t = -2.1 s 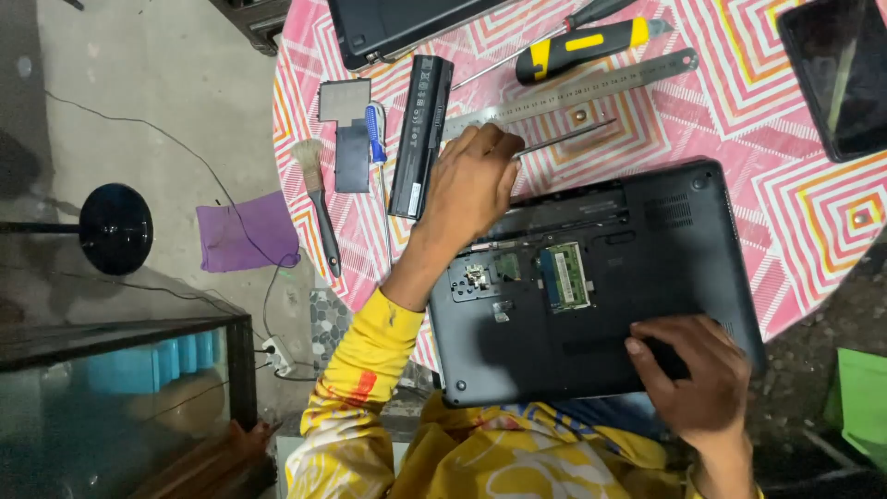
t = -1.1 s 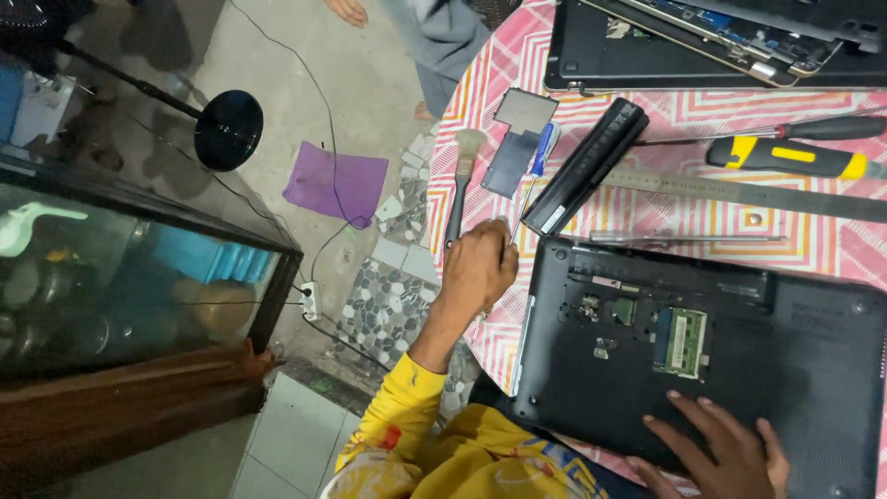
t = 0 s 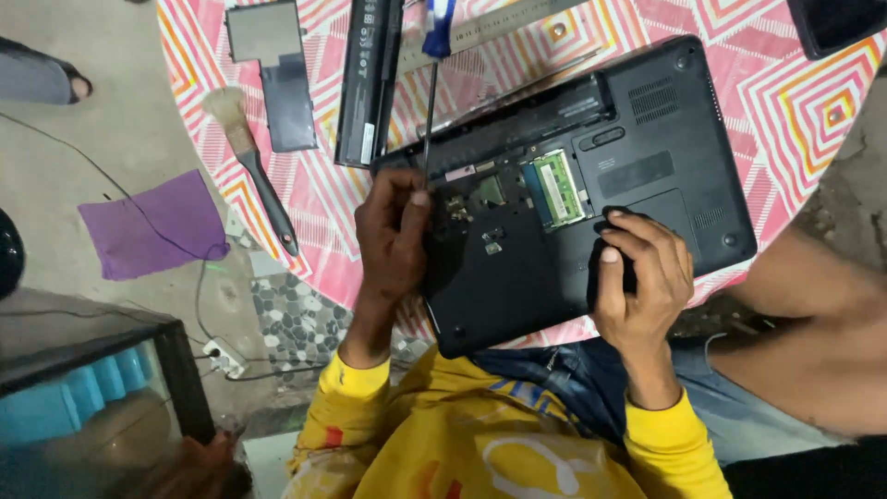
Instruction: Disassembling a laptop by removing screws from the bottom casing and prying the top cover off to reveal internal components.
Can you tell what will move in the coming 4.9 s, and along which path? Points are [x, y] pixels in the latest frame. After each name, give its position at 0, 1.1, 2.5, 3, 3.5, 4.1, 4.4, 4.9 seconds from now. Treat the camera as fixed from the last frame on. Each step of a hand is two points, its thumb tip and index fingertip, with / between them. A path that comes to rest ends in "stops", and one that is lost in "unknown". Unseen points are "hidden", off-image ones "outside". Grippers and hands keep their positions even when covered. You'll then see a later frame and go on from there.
long screwdriver with blue and white handle: [431, 104] [483, 121] [368, 158] [362, 159] [355, 162] [371, 152] [371, 147] [373, 143]
clear-handled screwdriver: [506, 93] [506, 93] hidden [780, 151] [793, 159] [809, 168] stops
left hand: [420, 192]/[427, 190] [462, 192]/[462, 177] [367, 224]/[367, 207] [362, 222]/[359, 204] [354, 222]/[355, 202] [360, 203]/[359, 182] [360, 199]/[365, 192] [360, 194]/[363, 194]
right hand: [611, 243]/[599, 234] [580, 198]/[584, 184] unknown

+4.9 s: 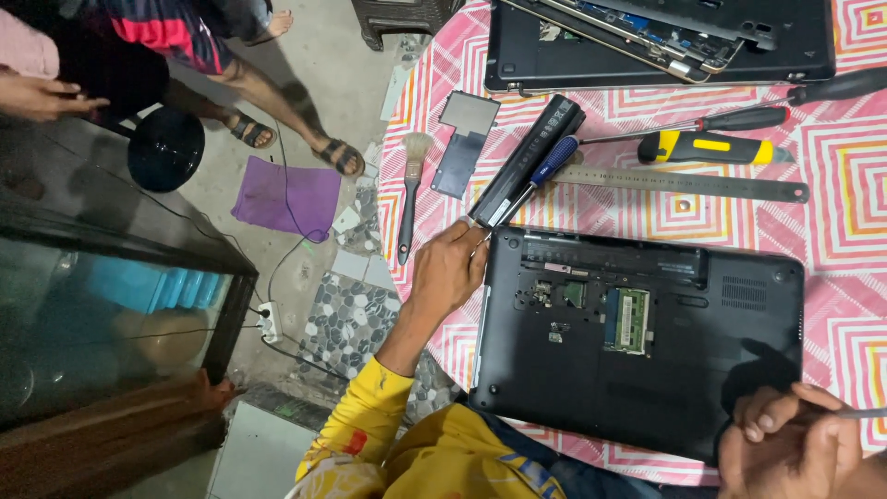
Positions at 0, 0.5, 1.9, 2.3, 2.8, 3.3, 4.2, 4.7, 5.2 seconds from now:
clear-handled screwdriver: [873, 413] [866, 447] [875, 448] outside outside [805, 404] [790, 328] [821, 339] outside
black rectangular plastic cover panel: [649, 394] [649, 394] [649, 394] [649, 394] [649, 394] [649, 394] [649, 394] [655, 398] [657, 420]
left hand: [479, 244]/[480, 245] [583, 337]/[583, 326] [639, 363]/[609, 343] [641, 359]/[613, 343] [635, 354]/[613, 342] [632, 359]/[609, 348] [619, 370]/[608, 355] [623, 381]/[619, 360] [614, 381]/[612, 375]
right hand: [832, 422]/[801, 393] [840, 450]/[812, 416] [789, 413]/[776, 420] [829, 394]/[815, 400] [798, 386]/[788, 394] [714, 366]/[711, 374] [717, 340]/[729, 353] [754, 340]/[751, 348] [856, 445]/[830, 453]

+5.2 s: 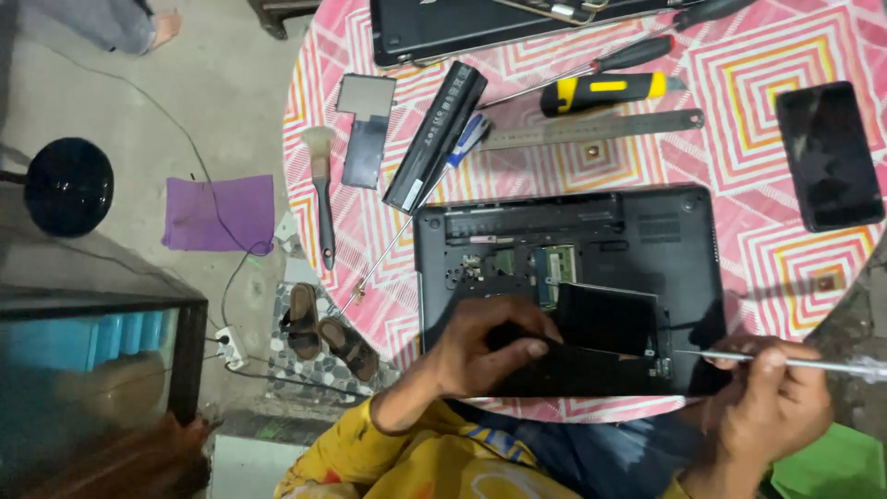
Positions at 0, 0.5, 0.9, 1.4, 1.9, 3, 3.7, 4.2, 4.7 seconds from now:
clear-handled screwdriver: [838, 367] [839, 365] [797, 396] [781, 378] [791, 376] [790, 370] [789, 363] [777, 342] [775, 384]
black rectangular plastic cover panel: [589, 369] [566, 150] [561, 152] [561, 152] [561, 152] [567, 152] [369, 133] [357, 137] [357, 137]
black and silver hard drive: [606, 320] [606, 320] [606, 320] [605, 313] [395, 137] [374, 141] hidden hidden hidden
left hand: [541, 341]/[541, 334] [536, 190]/[545, 174] [556, 265]/[558, 228] [588, 314]/[570, 289] [391, 160]/[379, 173] [544, 202]/[532, 133] [403, 162]/[356, 124] [476, 320]/[438, 266] [483, 308]/[456, 248]
right hand: [775, 345]/[758, 356] [763, 346]/[739, 348] [791, 344]/[784, 326] [774, 335]/[760, 321] [781, 330]/[768, 316] [788, 334]/[771, 318] [786, 325]/[769, 314] [789, 347]/[777, 322] [777, 366]/[768, 346]

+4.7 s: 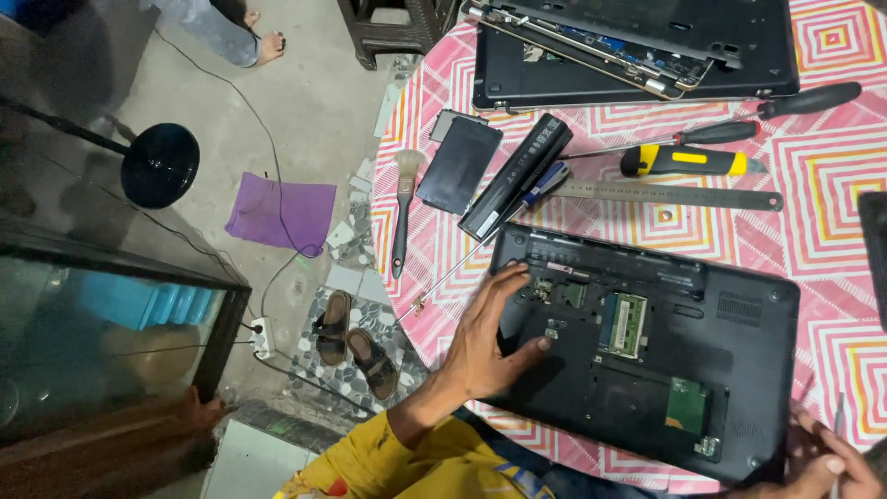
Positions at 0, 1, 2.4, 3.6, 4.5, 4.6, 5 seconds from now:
clear-handled screwdriver: [836, 478] hidden [766, 436] [766, 437] [735, 433] [731, 435] [697, 427]
black laptop with open memory bay: [636, 352] [645, 335] [643, 327] stops
left hand: [547, 337]/[531, 277] [560, 378]/[557, 336] [617, 420]/[616, 395] [625, 373]/[612, 345] [587, 326]/[590, 289] [585, 318]/[588, 278] [568, 275]/[578, 258]
right hand: [841, 459]/[830, 438] [866, 455]/[837, 428] [745, 394]/[768, 384] [750, 399]/[766, 382] [712, 402]/[725, 377] [704, 397]/[711, 376] [676, 387]/[687, 368]

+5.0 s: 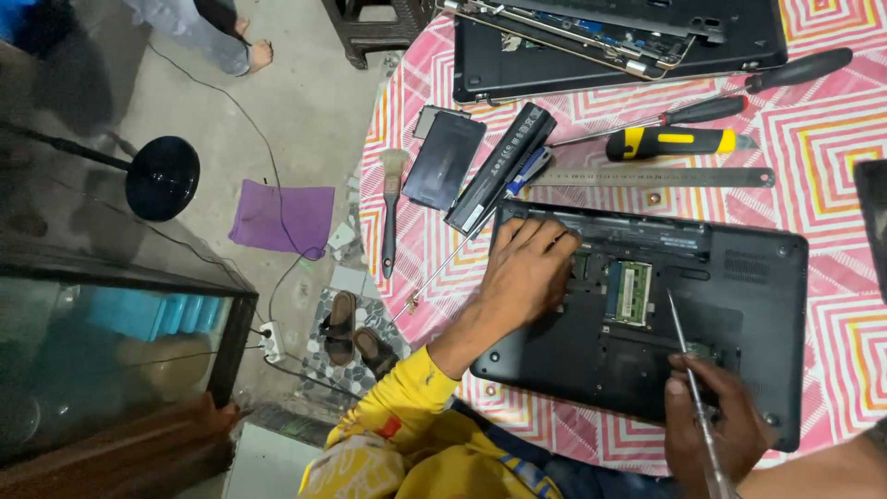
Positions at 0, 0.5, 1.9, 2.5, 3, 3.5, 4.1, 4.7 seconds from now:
clear-handled screwdriver: [701, 413] [696, 408] [706, 406] [693, 425] [688, 425] [684, 424] [689, 427] [692, 424]
left hand: [564, 263]/[573, 246] [551, 265]/[577, 245] [581, 258]/[581, 244] stops
right hand: [678, 372]/[690, 353] [674, 371]/[683, 352] [699, 403]/[711, 381] [681, 410]/[696, 408] [680, 411]/[682, 406] [681, 409]/[678, 405] [688, 418]/[687, 412] [681, 424]/[682, 403]

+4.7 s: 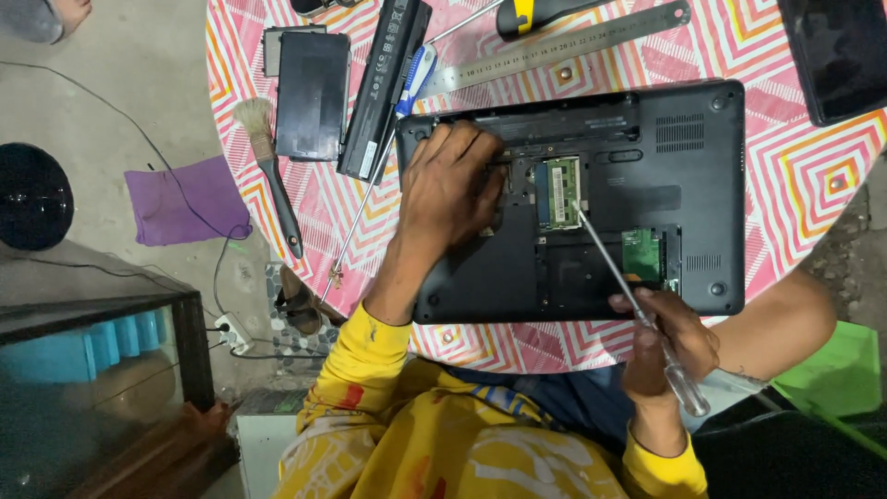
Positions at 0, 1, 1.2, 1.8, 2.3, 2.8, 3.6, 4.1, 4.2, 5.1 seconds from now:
clear-handled screwdriver: [647, 323] [685, 366] [778, 329] [864, 360] outside outside outside outside outside [873, 400]
left hand: [499, 172]/[495, 157] [526, 241]/[527, 225] [605, 335]/[620, 299] [628, 314]/[634, 292] [676, 317]/[650, 308] [680, 314]/[652, 303] [667, 313]/[661, 298] stops
right hand: [636, 329]/[634, 303] [655, 332]/[662, 327] [769, 329]/[776, 322] [879, 350]/[843, 352] [872, 366]/[827, 367] [869, 358]/[826, 359] [816, 336]/[782, 329] [809, 341]/[773, 331] [808, 341]/[773, 333] [779, 332]/[754, 328]

